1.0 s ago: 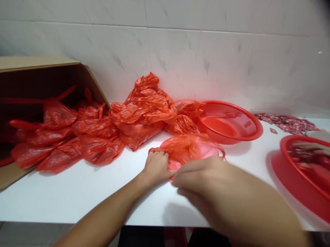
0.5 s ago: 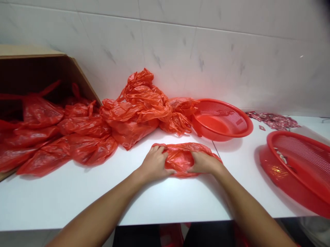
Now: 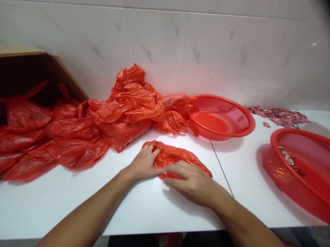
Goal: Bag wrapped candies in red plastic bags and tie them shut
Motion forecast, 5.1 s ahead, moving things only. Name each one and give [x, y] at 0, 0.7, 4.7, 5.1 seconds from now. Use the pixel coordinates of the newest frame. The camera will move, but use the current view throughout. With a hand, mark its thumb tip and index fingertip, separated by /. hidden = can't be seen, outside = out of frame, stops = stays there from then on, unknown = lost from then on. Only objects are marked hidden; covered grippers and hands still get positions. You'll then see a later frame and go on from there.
red plastic bag: [178, 160] [182, 157] [180, 175] [181, 169]
large red plastic colander: [303, 170] [303, 170] hidden outside
left hand: [166, 172]/[162, 152] [172, 173]/[173, 150] [160, 162]/[158, 149] [156, 148]/[151, 135]
right hand: [173, 179]/[165, 178] [194, 171]/[193, 139] unknown

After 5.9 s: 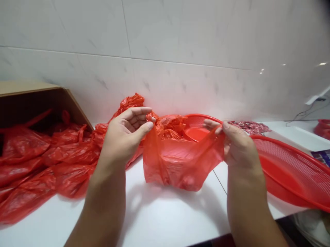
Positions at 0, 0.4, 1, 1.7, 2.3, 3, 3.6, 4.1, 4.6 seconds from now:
red plastic bag: [180, 163] [166, 173] [180, 159] [182, 161] [173, 161] [170, 158] [182, 166] [157, 209] outside
left hand: [156, 125]/[151, 114] [172, 139]/[175, 139] [173, 135]/[171, 139] [184, 149]/[183, 136] [175, 140]/[180, 139] [175, 132]/[176, 138] [194, 159]/[187, 142] [163, 188]/[166, 188] [76, 159]/[73, 145]
right hand: [220, 125]/[215, 135] [156, 157]/[159, 153] [178, 124]/[179, 135] [178, 139]/[176, 146] [176, 137]/[174, 136] [168, 148]/[176, 155] [176, 133]/[188, 145] [181, 179]/[177, 173] [193, 149]/[190, 147]

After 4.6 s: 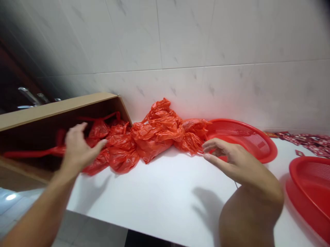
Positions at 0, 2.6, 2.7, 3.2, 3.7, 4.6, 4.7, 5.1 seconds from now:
red plastic bag: hidden [193, 182] [196, 182] [219, 191] [224, 196] [235, 209] [230, 204] [222, 205]
left hand: [121, 145]/[121, 135] [190, 187]/[190, 161] [191, 187]/[191, 162] [199, 195]/[200, 172] outside/[224, 225] [219, 202]/[215, 175] [213, 202]/[208, 169] [200, 205]/[203, 173]
right hand: [204, 155]/[203, 152] [174, 237]/[179, 205] [180, 243]/[184, 209] outside outside outside outside [211, 217]/[199, 203]

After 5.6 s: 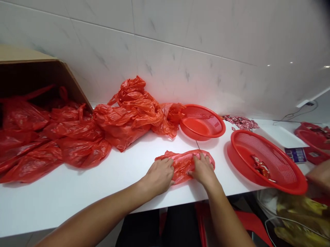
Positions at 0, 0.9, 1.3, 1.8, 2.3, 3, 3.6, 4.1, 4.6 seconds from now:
red plastic bag: [185, 165] [178, 168] [178, 169] [175, 163] [178, 162] [179, 165] [175, 171] [174, 168] [172, 167]
large red plastic colander: [267, 162] [267, 162] [267, 162] [267, 162] [261, 156] [249, 132] [262, 131] [274, 130] [265, 162]
bunch of wrapped candies: [262, 168] [262, 168] [262, 168] [262, 168] [262, 168] [253, 151] [203, 157] [174, 161] [174, 161]
left hand: [174, 180]/[169, 175] [168, 167]/[165, 159] [165, 178]/[170, 161] [167, 172]/[172, 156] [166, 166]/[169, 150] [166, 169]/[169, 158] [167, 169]/[163, 160] [166, 168]/[161, 163] [156, 149]/[155, 144]
right hand: [190, 172]/[194, 156] [184, 178]/[183, 161] [179, 181]/[176, 162] [174, 178]/[179, 155] [284, 175]/[276, 174] [242, 171]/[242, 171] unknown

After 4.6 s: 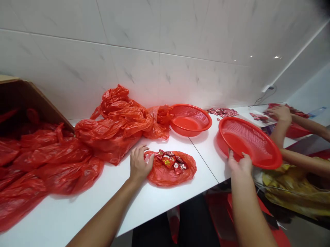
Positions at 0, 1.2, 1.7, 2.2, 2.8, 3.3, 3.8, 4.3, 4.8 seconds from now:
red plastic bag: [172, 169] [178, 168] [180, 174] [184, 176] [185, 173] [220, 213] outside [198, 210] [171, 216]
bunch of wrapped candies: [172, 161] [173, 167] [179, 174] [183, 173] [179, 172] hidden hidden hidden hidden
left hand: [152, 154]/[150, 150] [140, 148]/[138, 147] [142, 179]/[137, 159] [159, 175]/[156, 154] [154, 168]/[151, 159] [146, 147]/[143, 152] [229, 213]/[231, 203] [188, 216]/[183, 185] [171, 170]/[177, 167]
right hand: [241, 150]/[243, 149] [212, 167]/[206, 154] unknown

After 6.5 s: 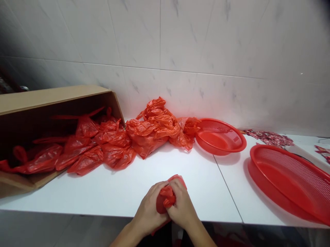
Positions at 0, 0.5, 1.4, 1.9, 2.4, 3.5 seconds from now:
red plastic bag: [169, 195] [178, 192] [179, 191] [172, 194] hidden hidden
left hand: [170, 210]/[173, 185] [175, 208]/[179, 186] [174, 207]/[179, 189] [166, 192]/[167, 191] unknown
right hand: [170, 202]/[165, 195] [176, 195]/[173, 188] [177, 196]/[175, 192] [183, 203]/[185, 186] [211, 192]/[210, 191] [209, 190]/[207, 191]

